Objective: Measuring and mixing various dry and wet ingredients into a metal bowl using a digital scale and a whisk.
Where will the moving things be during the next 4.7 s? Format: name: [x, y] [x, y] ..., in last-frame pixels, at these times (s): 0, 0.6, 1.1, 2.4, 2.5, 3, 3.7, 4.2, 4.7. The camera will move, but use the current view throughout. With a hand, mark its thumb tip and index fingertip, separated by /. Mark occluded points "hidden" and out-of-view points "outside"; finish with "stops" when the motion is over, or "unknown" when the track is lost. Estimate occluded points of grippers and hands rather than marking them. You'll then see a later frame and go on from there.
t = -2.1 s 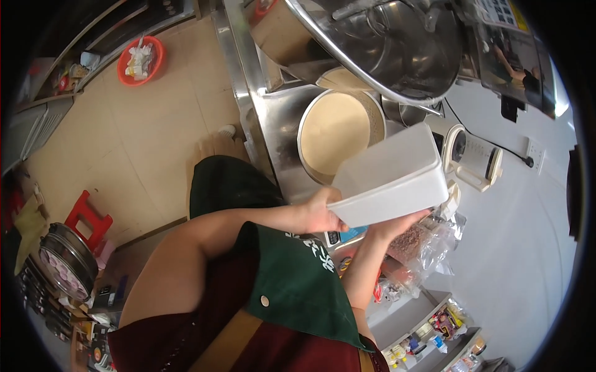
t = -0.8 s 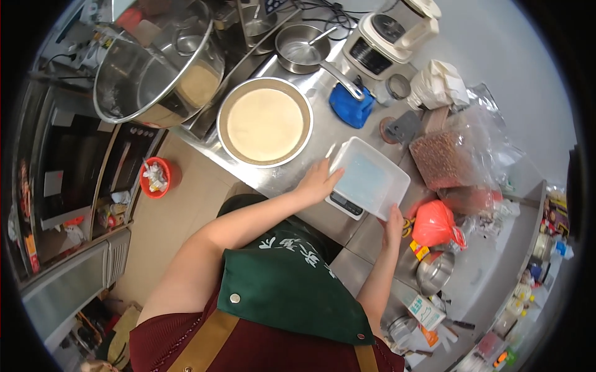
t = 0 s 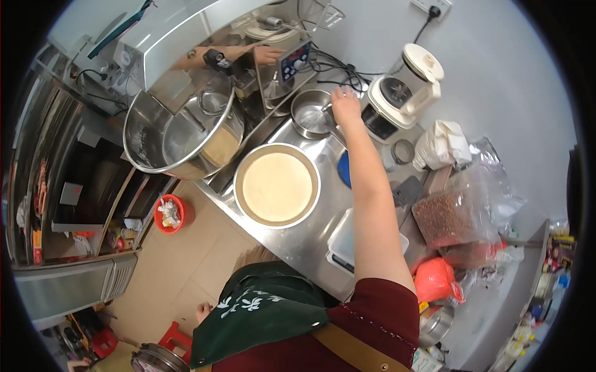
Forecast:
metal whisk: [325, 109] [332, 138] [282, 171] [285, 196] [285, 191] [302, 191] [299, 186] [294, 209] [287, 196]
left hand: [207, 300]/[209, 303] [232, 229]/[233, 222] [255, 210]/[250, 195] stops
right hand: [338, 105]/[335, 94] [356, 164]/[348, 148] [309, 183]/[295, 174] [314, 202]/[302, 193] [310, 200]/[298, 190] [328, 203]/[316, 192] [324, 200]/[315, 188] [318, 216]/[309, 205] [305, 205]/[295, 196]

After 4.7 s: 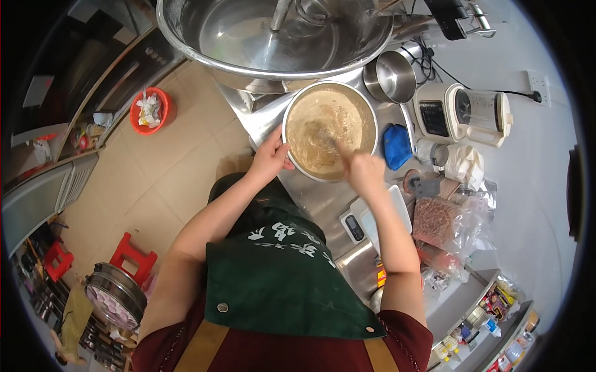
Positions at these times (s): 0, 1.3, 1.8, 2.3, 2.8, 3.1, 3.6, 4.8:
metal whisk: [336, 146] [330, 155] [351, 130] [343, 162] [343, 147] [337, 158] [333, 167] [333, 157]
right hand: [347, 162]/[339, 147] [345, 173]/[338, 156] [365, 147]/[359, 133] [359, 178]/[353, 163] [358, 168]/[351, 154] [357, 173]/[351, 159] [353, 184]/[343, 169] [352, 175]/[347, 160]

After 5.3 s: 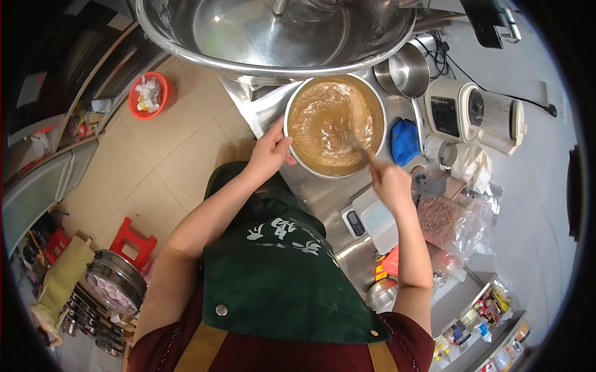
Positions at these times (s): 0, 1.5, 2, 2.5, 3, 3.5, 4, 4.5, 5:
metal whisk: [359, 146] [339, 141] [343, 89] [385, 126] [334, 147] [344, 143] [350, 154] [355, 142] [351, 129]
right hand: [371, 168]/[367, 151] [356, 160]/[350, 141] [382, 92]/[368, 85] [408, 132]/[400, 122] [350, 164]/[345, 149] [362, 162]/[358, 147] [364, 169]/[360, 152] [370, 161]/[366, 145] [362, 146]/[357, 136]

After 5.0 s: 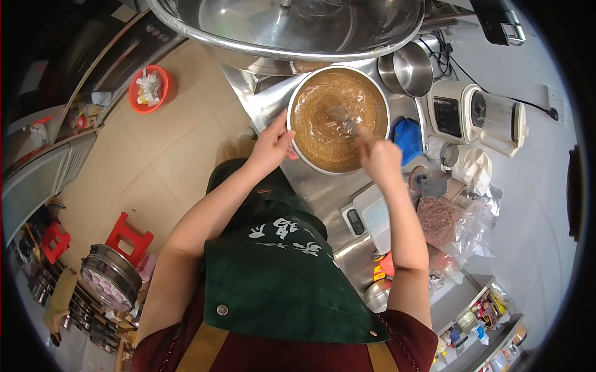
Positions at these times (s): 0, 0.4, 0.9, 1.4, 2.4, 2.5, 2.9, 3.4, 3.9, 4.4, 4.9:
metal whisk: [352, 125] [359, 134] [333, 146] [340, 156] [339, 130] [323, 137] [353, 144] [326, 161] [346, 121] [353, 117] [360, 114]
left hand: [293, 134]/[288, 108] [289, 133]/[286, 108] [292, 132]/[288, 106] [287, 124]/[286, 99] [289, 124]/[295, 99] [288, 124]/[295, 99] [287, 124]/[294, 100] [287, 123]/[292, 100] [290, 122]/[298, 104] [312, 115]/[307, 89] [317, 112]/[320, 89]
right hand: [362, 142]/[358, 131] [368, 154]/[364, 140] [352, 163]/[348, 147] [352, 176]/[351, 160] [340, 151]/[346, 137] [324, 165]/[332, 147] [353, 167]/[358, 152] [329, 187]/[332, 174] [347, 143]/[352, 130] [371, 138]/[375, 125] [362, 147]/[363, 132]

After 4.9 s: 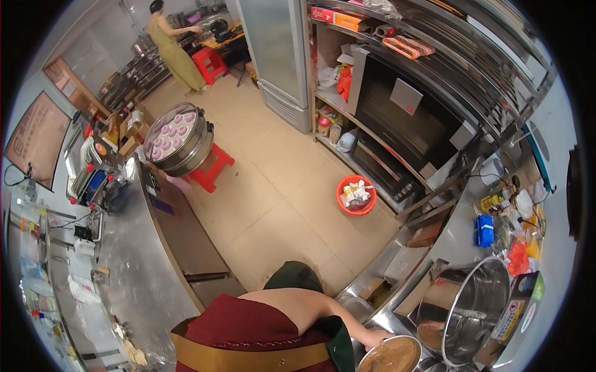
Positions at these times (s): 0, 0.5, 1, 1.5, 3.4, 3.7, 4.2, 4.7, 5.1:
metal whisk: [390, 368] [389, 369] [388, 368] [374, 364] stops
left hand: [381, 344]/[396, 339] [386, 344]/[400, 337] [369, 337]/[390, 329] [379, 329]/[389, 324] [303, 246]/[301, 246] [304, 248]/[306, 248] [288, 237]/[294, 234] [314, 256]/[311, 255] [312, 250]/[309, 248]
right hand: outside [379, 371]/outside outside [359, 358]/[367, 359] outside outside outside outside outside

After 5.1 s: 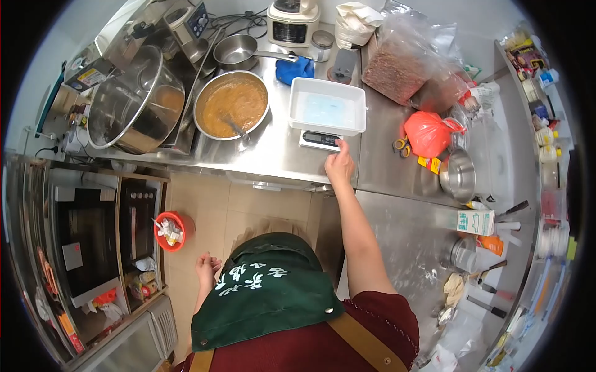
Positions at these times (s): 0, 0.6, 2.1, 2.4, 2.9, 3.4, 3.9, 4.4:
metal scoop: hidden hidden [298, 147] [315, 136] [322, 124] [295, 105] [289, 126] [282, 149]
left hand: [207, 253]/[209, 255] [218, 270]/[218, 270] [242, 207]/[237, 205] [241, 206]/[236, 204] [242, 207]/[239, 205] [242, 204]/[238, 203] [244, 204]/[241, 203] [241, 227]/[239, 226]
right hand: [335, 155]/[340, 141] [296, 206]/[299, 201] [302, 145]/[306, 142] [315, 134]/[320, 132] [323, 127]/[328, 128] [287, 110]/[294, 109] [273, 130]/[275, 130] [285, 154]/[284, 152]

